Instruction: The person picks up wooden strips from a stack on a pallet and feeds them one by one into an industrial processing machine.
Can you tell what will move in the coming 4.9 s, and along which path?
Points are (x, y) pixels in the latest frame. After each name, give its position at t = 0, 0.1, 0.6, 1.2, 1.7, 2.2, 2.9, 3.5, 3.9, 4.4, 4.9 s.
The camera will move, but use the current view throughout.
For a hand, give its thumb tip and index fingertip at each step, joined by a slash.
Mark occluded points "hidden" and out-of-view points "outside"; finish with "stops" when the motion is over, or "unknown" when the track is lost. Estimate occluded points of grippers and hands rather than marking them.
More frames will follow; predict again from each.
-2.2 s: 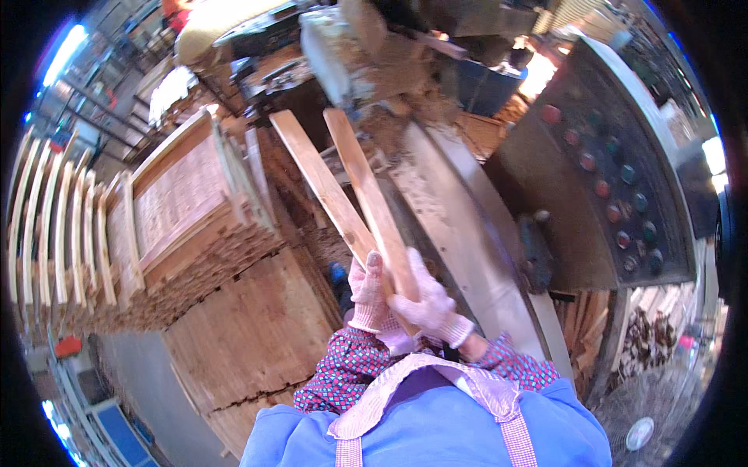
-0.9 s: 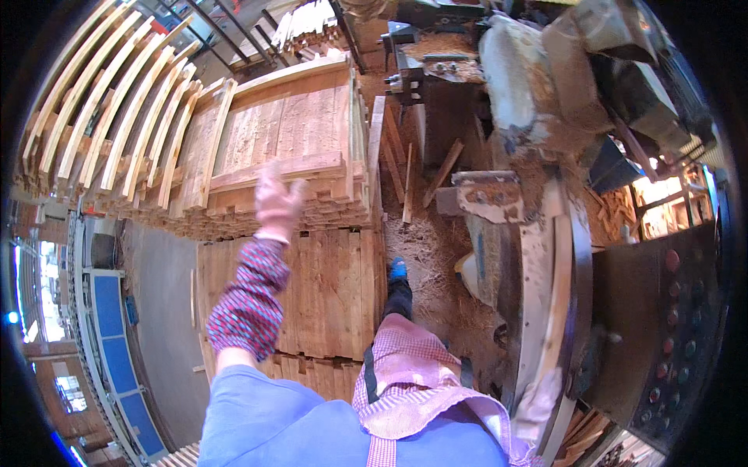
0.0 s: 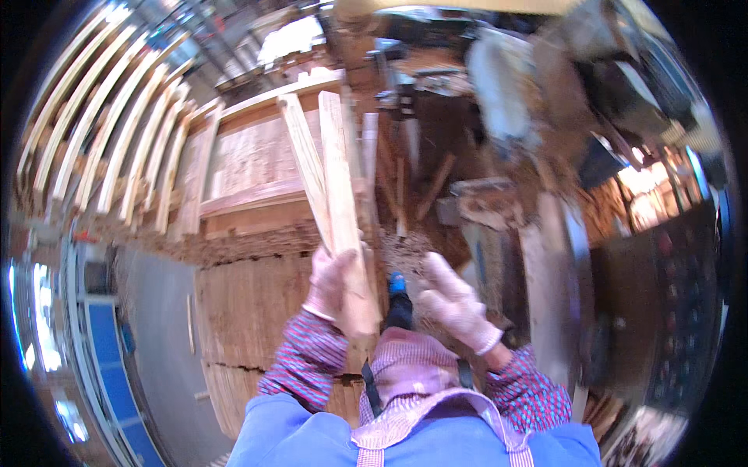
wooden strip: (341, 204) (409, 212) (561, 277) (556, 195) hidden hidden hidden hidden hidden hidden hidden
wooden strip: (312, 181) (373, 203) (476, 272) (518, 271) (563, 236) (545, 182) hidden hidden hidden hidden hidden
wooden strip: hidden hidden hidden hidden hidden (228, 170) (548, 303) (556, 213) hidden hidden hidden
wooden strip: hidden hidden hidden hidden hidden (220, 175) (482, 272) (455, 236) (556, 307) (555, 202) (565, 193)
wooden strip: (251, 202) (251, 202) (251, 202) (251, 202) (251, 202) (251, 202) (251, 202) (251, 202) (251, 202) (278, 226) (483, 283)
wooden strip: (249, 193) (249, 193) (249, 193) (249, 193) (249, 193) (249, 193) (249, 193) (249, 193) (249, 193) (277, 217) (461, 296)
left hand: (350, 250)/(354, 235) (415, 275)/(415, 257) (480, 321)/(480, 307) (493, 316)/(492, 281) (213, 192)/(191, 174) (232, 206)/(230, 204) (475, 296)/(479, 290) (480, 293)/(472, 271) (291, 185)/(269, 211) (293, 215)/(275, 232) (465, 331)/(439, 292)
right hand: (426, 296)/(435, 258) (420, 329)/(442, 278) (544, 345)/(559, 328) (509, 366)/(536, 334) (568, 294)/(576, 275) (530, 247)/(535, 228) (524, 402)/(550, 380) (495, 323)/(512, 282) (538, 389)/(558, 372) (550, 227)/(557, 207) (472, 369)/(491, 327)

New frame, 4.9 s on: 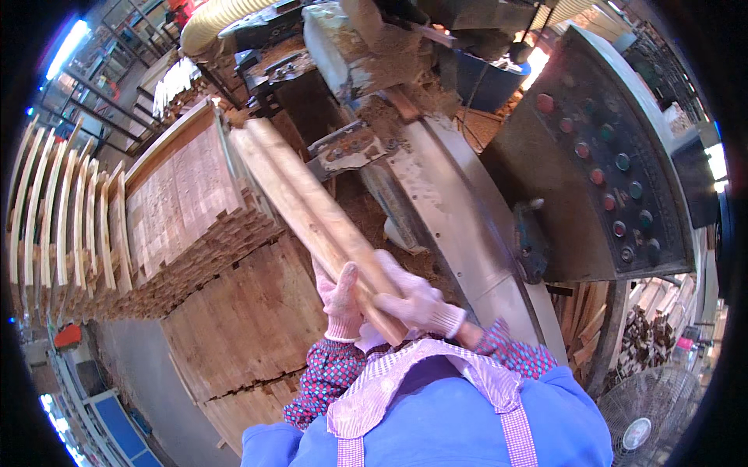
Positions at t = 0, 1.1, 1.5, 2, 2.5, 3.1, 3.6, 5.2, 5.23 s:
wooden strip: (325, 210) (401, 105) hidden hidden hidden hidden hidden hidden hidden
wooden strip: (306, 228) (447, 208) (438, 146) (420, 125) hidden hidden hidden hidden hidden
wooden strip: (167, 138) (167, 138) (167, 138) (165, 152) (158, 190) (348, 208) (435, 159) hidden hidden
wooden strip: (171, 145) (171, 145) (171, 145) (165, 157) (156, 197) (334, 216) (362, 202) (406, 123) (406, 123)
left hand: (350, 265)/(321, 241) (330, 225)/(307, 199) (203, 127)/(189, 122) (202, 134)/(197, 144) (181, 191)/(178, 196) (392, 278)/(385, 245) (402, 288)/(397, 248) (117, 246)/(113, 247) (121, 243)/(117, 245)
right hand: (382, 302)/(388, 257) (471, 308)/(480, 279) (472, 210)/(474, 187) (423, 191)/(421, 171) (357, 215)/(349, 198) (418, 312)/(418, 268) (478, 241)/(482, 220) (427, 200)/(429, 185) (421, 207)/(422, 192)

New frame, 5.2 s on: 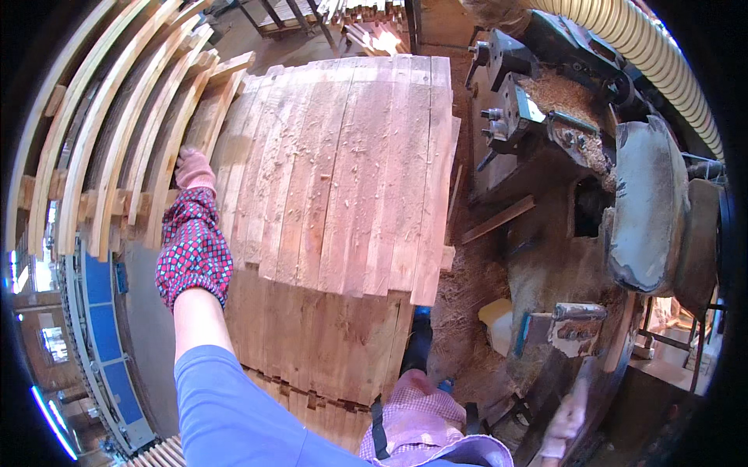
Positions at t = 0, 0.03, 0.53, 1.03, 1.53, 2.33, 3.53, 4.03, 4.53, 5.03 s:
wooden strip: (217, 123) (217, 123) (217, 123) (218, 138) (248, 130) (230, 134) (392, 254) (575, 429) (609, 328) (625, 284)
wooden strip: hidden hidden hidden hidden (238, 131) (219, 134) (411, 343) (558, 443) (563, 429) (569, 426)
left hand: (192, 157)/(185, 154) (199, 155)/(193, 152) (218, 212)/(204, 186) (207, 164)/(197, 159) (254, 167)/(235, 158) (242, 180)/(230, 172) (436, 360)/(428, 329) (532, 445)/(537, 418) (536, 432)/(539, 401) (481, 286)/(460, 246)
right hand: (570, 395)/(580, 380) (563, 399)/(573, 384) (484, 386)/(483, 372) (487, 386)/(487, 372) (485, 387)/(486, 373) (486, 385)/(488, 373) (490, 402)/(497, 370) outside (585, 386)/(598, 368) outside

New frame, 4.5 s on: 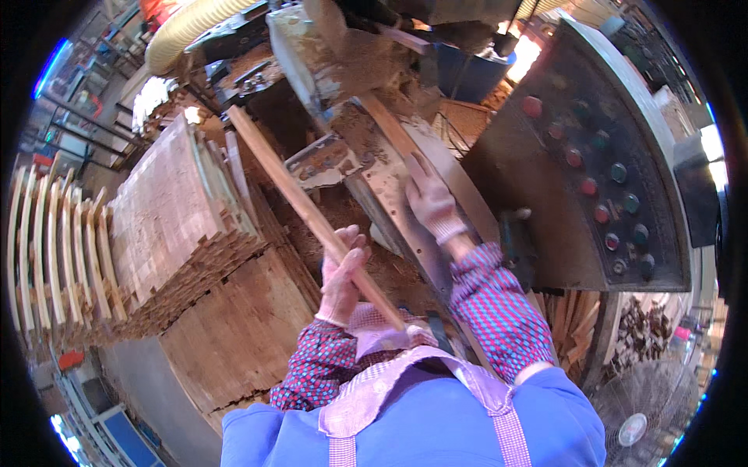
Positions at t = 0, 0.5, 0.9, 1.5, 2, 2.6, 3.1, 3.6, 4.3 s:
wooden strip: (397, 140) (370, 105) hidden hidden hidden hidden hidden hidden hidden
wooden strip: (313, 217) (444, 235) (400, 135) (376, 116) hidden hidden hidden hidden hidden
wooden strip: hidden hidden (203, 174) (364, 220) (408, 135) (380, 109) hidden hidden hidden
wooden strip: hidden hidden (192, 169) (320, 225) (304, 230) (447, 236) (389, 127) (380, 121) hidden
wooden strip: hidden hidden hidden hidden hidden hidden (202, 181) (377, 221) (399, 142)
wooden strip: hidden hidden hidden hidden hidden hidden (193, 182) (307, 223) (302, 199)
left hand: (356, 253)/(344, 231) (252, 202)/(220, 193) (209, 191)/(187, 182) (359, 259)/(351, 240) (341, 261)/(334, 246) (244, 207)/(210, 197) (213, 201)/(204, 196) (351, 257)/(343, 241) (348, 231)/(340, 216)
right hand: (406, 191)/(405, 170) (471, 329)/(478, 305) (425, 178)/(423, 154) (414, 323)/(419, 285) (432, 182)/(424, 158) (472, 330)/(486, 303) (415, 162)/(415, 142) (435, 326)/(447, 288) (420, 188)/(424, 164)

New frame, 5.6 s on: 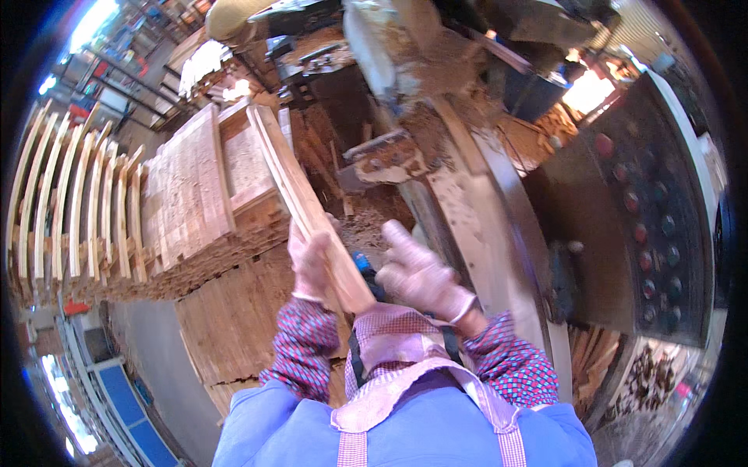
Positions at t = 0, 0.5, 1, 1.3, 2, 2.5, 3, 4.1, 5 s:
wooden strip: (310, 204) (501, 246) (459, 144) (459, 144) hidden hidden hidden hidden hidden
wooden strip: (298, 210) (396, 228) (354, 196) (470, 230) (448, 128) (437, 114) hidden hidden hidden
wooden strip: hidden hidden hidden hidden (251, 187) (487, 260) (467, 153) hidden hidden
wooden strip: hidden hidden hidden hidden (242, 191) (371, 223) (363, 217) (478, 149) hidden
wooden strip: (287, 153) (287, 153) (287, 153) (287, 153) (287, 153) (287, 153) (287, 153) (290, 153) (474, 245)
left hand: (325, 230)/(319, 209) (409, 256)/(401, 235) (400, 244)/(383, 218) (321, 221)/(290, 196) (262, 204)/(263, 196) (407, 265)/(399, 246) (400, 268)/(387, 246) (292, 184)/(282, 179) (257, 218)/(228, 210)
right hand: (389, 272)/(399, 226) (506, 331)/(522, 307) (434, 238)/(438, 205) (490, 340)/(508, 309) (437, 182)/(440, 157) (493, 358)/(513, 326) (481, 200)/(484, 181) (491, 187)/(490, 165) (504, 378)/(515, 357)

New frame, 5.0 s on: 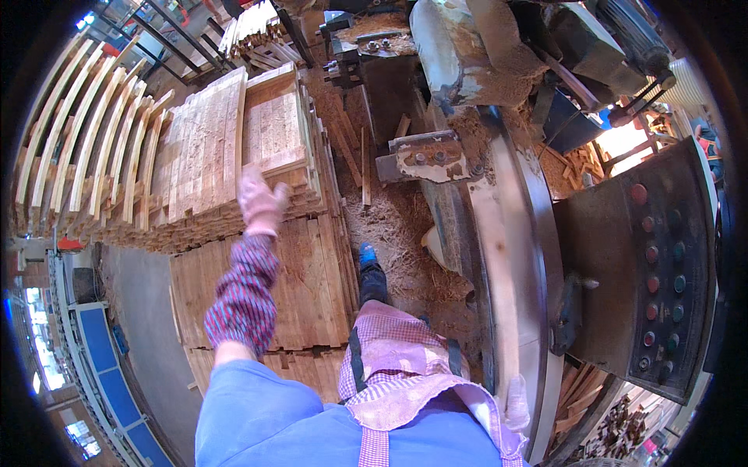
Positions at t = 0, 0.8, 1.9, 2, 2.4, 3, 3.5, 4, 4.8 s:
wooden strip: (500, 263) (514, 156) hidden hidden hidden hidden hidden hidden hidden
wooden strip: (240, 134) (321, 166) (515, 153) (515, 153) hidden hidden hidden hidden hidden
wooden strip: (230, 137) (306, 171) (452, 197) (487, 240) (523, 187) (515, 158) hidden hidden hidden
wooden strip: hidden hidden hidden hidden (233, 124) (341, 191) (521, 241) (518, 163) hidden
wooden strip: hidden hidden hidden hidden (223, 126) (335, 196) (427, 216) (430, 187) (514, 162)
left hand: (284, 186)/(254, 170) (328, 215)/(329, 201) (459, 284)/(453, 248) (425, 270)/(414, 230) (242, 166)/(214, 152) (367, 246)/(358, 225) (436, 283)/(432, 264) (449, 271)/(443, 241) (220, 174)/(198, 158)
right hand: (495, 398)/(511, 380) (402, 259)/(415, 215) (461, 318)/(487, 275) (481, 351)/(509, 319) (529, 267)/(540, 245) (382, 294)/(406, 245) (508, 329)/(530, 312) (467, 278)/(491, 237) (522, 211)/(528, 188)

